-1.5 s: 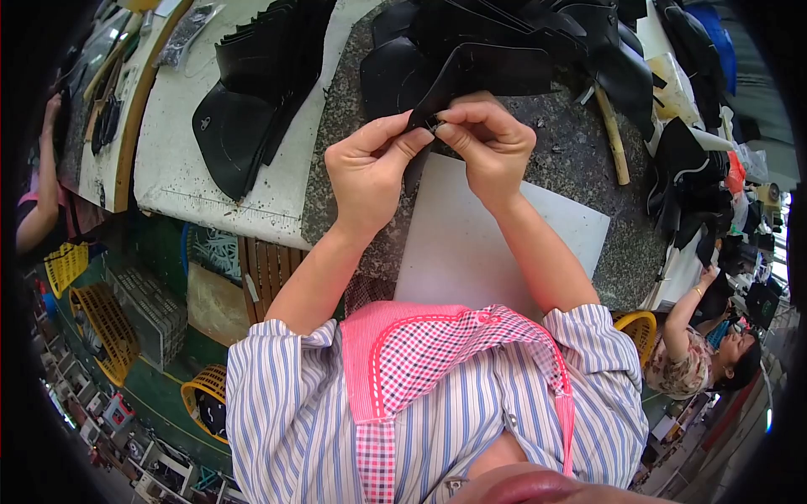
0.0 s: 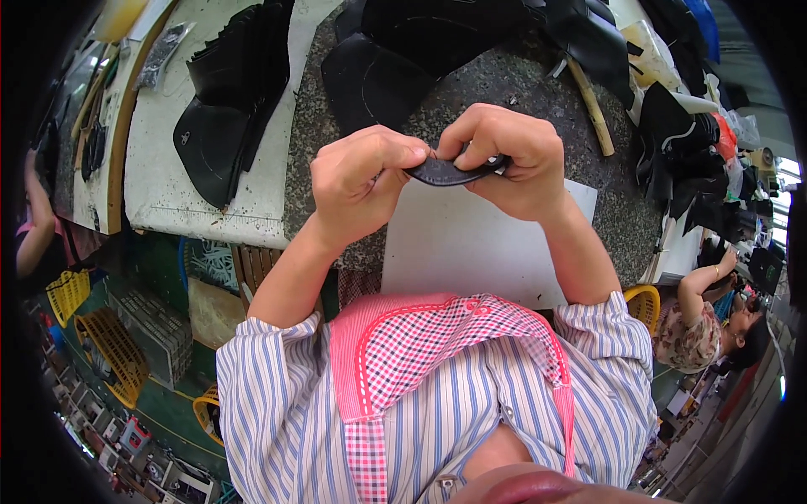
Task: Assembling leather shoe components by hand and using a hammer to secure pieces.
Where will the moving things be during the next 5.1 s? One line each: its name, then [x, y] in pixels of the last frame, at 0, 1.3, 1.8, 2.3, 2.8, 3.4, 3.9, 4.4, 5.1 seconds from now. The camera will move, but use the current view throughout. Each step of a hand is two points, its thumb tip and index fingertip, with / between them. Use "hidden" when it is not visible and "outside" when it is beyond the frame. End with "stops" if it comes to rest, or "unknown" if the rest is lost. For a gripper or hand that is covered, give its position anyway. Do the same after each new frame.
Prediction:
black leather shoe upper: [454, 170] [211, 144] stops
black leather shoe upper: [393, 66] [393, 66] [393, 66] [393, 66] [393, 66] [393, 66] [371, 73] [364, 90] [389, 91]
small metal buckle: hidden hidden [454, 143] [452, 168] [463, 167] [396, 104] [384, 103] [371, 128] [390, 114]
left hand: [410, 155]/[419, 155] [186, 117]/[138, 114] [462, 148]/[457, 143] [452, 172]/[450, 168] [463, 159]/[476, 154] [350, 90]/[310, 63] [340, 101]/[313, 65] [330, 129]/[299, 83] [379, 136]/[371, 103]
right hand: [464, 178]/[474, 167] [508, 97]/[513, 89] [470, 139]/[481, 138] [461, 178]/[468, 169] [469, 171]/[474, 164] [403, 99]/[401, 96] [389, 106]/[391, 95] [375, 134]/[377, 123] [395, 119]/[397, 105]

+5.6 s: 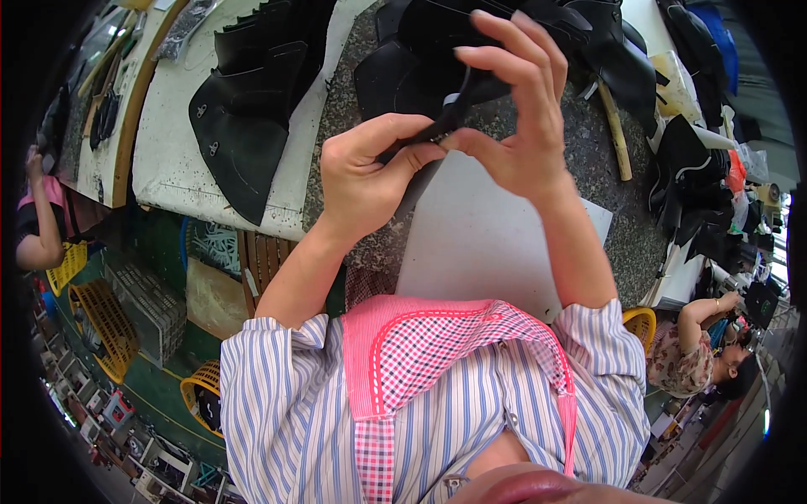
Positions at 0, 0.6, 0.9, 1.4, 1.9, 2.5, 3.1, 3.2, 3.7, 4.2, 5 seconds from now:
black leather shoe upper: [444, 120] [465, 177] [461, 185] [238, 163] [237, 78] [264, 86] stops
black leather shoe upper: [403, 69] [403, 69] [403, 69] [403, 69] [403, 69] [403, 69] [403, 69] [403, 69] [403, 69] [435, 72] [456, 100]
small metal buckle: hidden hidden hidden [192, 142] [206, 127] [225, 109] stops
small metal buckle: hidden hidden hidden hidden hidden [496, 180] [499, 195] [493, 196] [467, 152] [407, 100] hidden
left hand: [430, 143]/[428, 124] [440, 147]/[447, 144] [428, 153]/[443, 149] [187, 155]/[163, 143] [308, 44]/[277, 5] [487, 175]/[486, 180] [494, 184]/[504, 170] [494, 189]/[501, 180] [456, 140]/[451, 129] [409, 110]/[381, 71] [434, 143]/[437, 114]
right hand: [457, 101]/[475, 64] [466, 159]/[484, 144] [469, 187]/[491, 170] [551, 131]/[587, 79] [573, 136]/[574, 122] [498, 182]/[500, 175] [494, 195]/[507, 183] [496, 189]/[505, 179] [467, 157]/[472, 150] [415, 103]/[418, 89] [458, 103]/[490, 38]

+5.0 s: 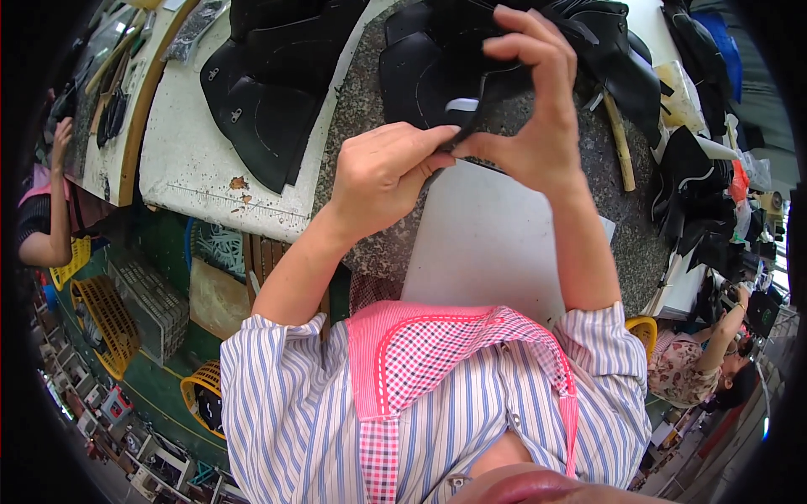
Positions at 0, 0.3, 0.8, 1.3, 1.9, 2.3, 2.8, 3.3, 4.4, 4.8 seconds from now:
black leather shoe upper: [464, 113] [467, 175] [450, 190] [378, 111] [272, 94] stops
black leather shoe upper: [414, 73] [414, 73] [414, 73] [414, 73] [414, 73] [414, 73] [414, 73] [414, 73] [455, 86] [464, 91]
small metal buckle: hidden hidden hidden hidden [537, 182] [522, 179] [501, 197] [501, 179] [449, 101] [454, 115]
left hand: [441, 153]/[445, 125] [446, 153]/[451, 148] [420, 151]/[423, 149] [298, 108]/[279, 105] [518, 194]/[523, 169] [512, 186]/[517, 171] [510, 189]/[504, 201] [500, 176]/[503, 174] [434, 122]/[434, 89] [451, 134]/[444, 114]
right hand: [466, 115]/[498, 52] [470, 157]/[482, 139] [452, 174]/[477, 156] [529, 156]/[572, 92] [545, 192]/[543, 160] [535, 184]/[536, 177] [502, 212]/[509, 202] [504, 190]/[510, 185] [459, 111]/[466, 100] [456, 122]/[469, 103]

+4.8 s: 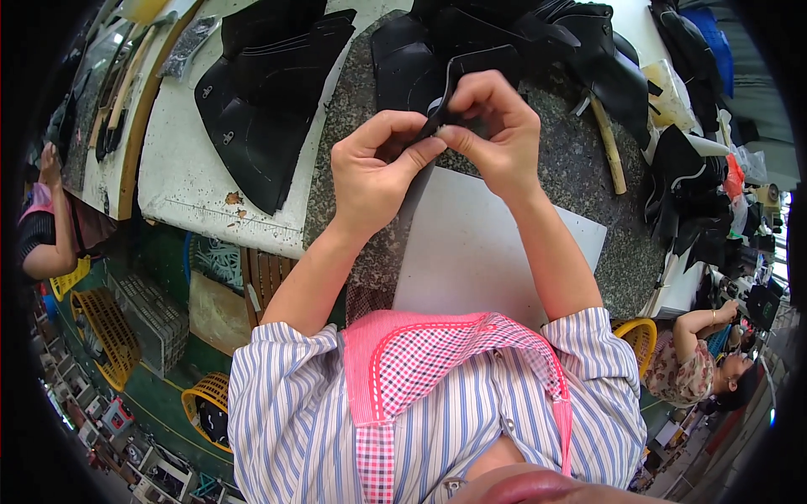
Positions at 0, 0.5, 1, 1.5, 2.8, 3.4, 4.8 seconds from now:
black leather shoe upper: [448, 103] [459, 174] [450, 173] [336, 86] stops
small metal buckle: [439, 127] [366, 114] [297, 108] [240, 108] hidden hidden hidden
clear plastic bag of metal fittings: [189, 48] [189, 48] [189, 48] [188, 50] [518, 126] [529, 126] [536, 137]
left hand: [436, 146]/[429, 126] [427, 153]/[437, 153] [442, 159]/[444, 147] [177, 69]/[162, 63] [521, 127]/[535, 99] [553, 119]/[548, 111] [558, 131]/[563, 114]
right hand: [440, 134]/[452, 115] [472, 169]/[479, 155] [471, 164]/[493, 152] [273, 102]/[241, 52] [553, 172]/[569, 157] [661, 270]/[661, 269] [688, 226]/[702, 207]

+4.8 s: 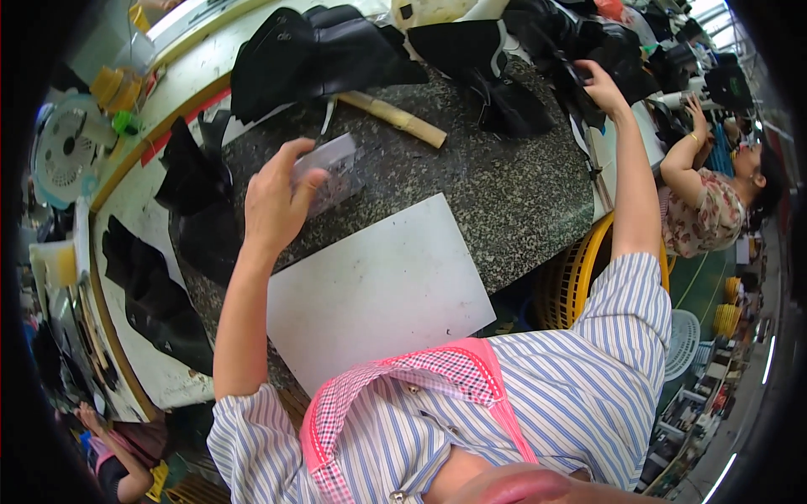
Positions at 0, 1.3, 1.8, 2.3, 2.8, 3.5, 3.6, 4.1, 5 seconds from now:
clear plastic bag of metal fittings: [330, 174] [342, 199] [340, 187] [313, 183] [328, 172] [334, 178] [334, 178] [349, 209] [272, 236]
black-handled scissors: [577, 83] [392, 188] [388, 170] [371, 196] [517, 175] [529, 179] stops
wooden-handled hammer: [391, 116] [391, 116] [391, 116] [391, 116] [391, 116] [381, 87] [384, 86] [395, 111] [395, 111]
left hand: [316, 168]/[309, 150] [327, 185]/[336, 183] [323, 177]/[325, 172] [278, 141]/[280, 139] [274, 164]/[270, 170] [317, 121]/[312, 115] [332, 121]/[322, 103] [351, 196]/[362, 175] [315, 283]/[324, 287]
right hand: [583, 88]/[580, 57] [425, 235]/[390, 167] [427, 212]/[387, 143] [402, 237]/[378, 177] [533, 201]/[527, 169] [380, 101]/[386, 82] [383, 100]/[390, 83] [373, 143]/[367, 136] [332, 295]/[326, 289]

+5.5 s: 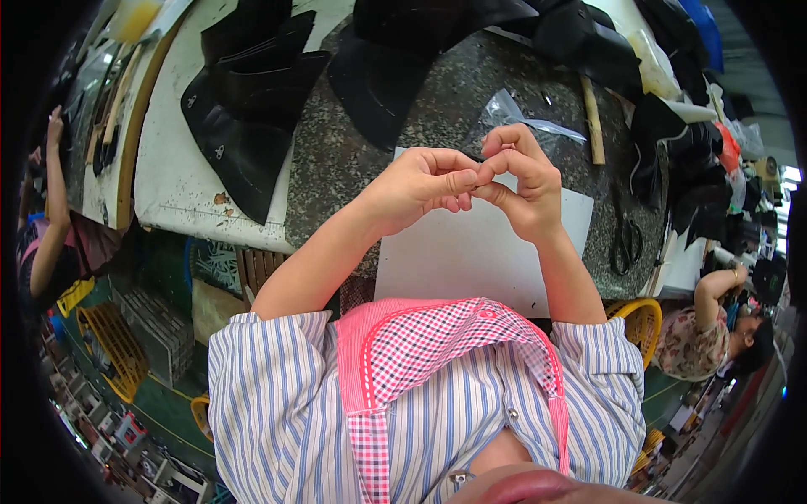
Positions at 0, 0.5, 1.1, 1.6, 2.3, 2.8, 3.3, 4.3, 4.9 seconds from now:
black leather shoe upper: [388, 66] [388, 70] [413, 74] [440, 61] [463, 163] [444, 180] [221, 117] [255, 132] [255, 132]
small metal buckle: [475, 184] [437, 116] [406, 89] [412, 98] hidden hidden [172, 112] [221, 161] [221, 161]
left hand: [478, 172]/[484, 178] [393, 98]/[360, 76] [392, 106]/[392, 76] [408, 117]/[401, 85] [419, 131]/[438, 129] [422, 158]/[418, 155] [173, 125]/[165, 130] [486, 160]/[484, 163] [478, 157]/[485, 155]
right hand: [472, 194]/[485, 182] [441, 125]/[442, 117] [412, 95]/[418, 84] [418, 101]/[426, 92] [458, 157]/[472, 143] [455, 176]/[477, 162] [544, 85]/[556, 70] [497, 178]/[502, 161] [477, 167]/[486, 159]

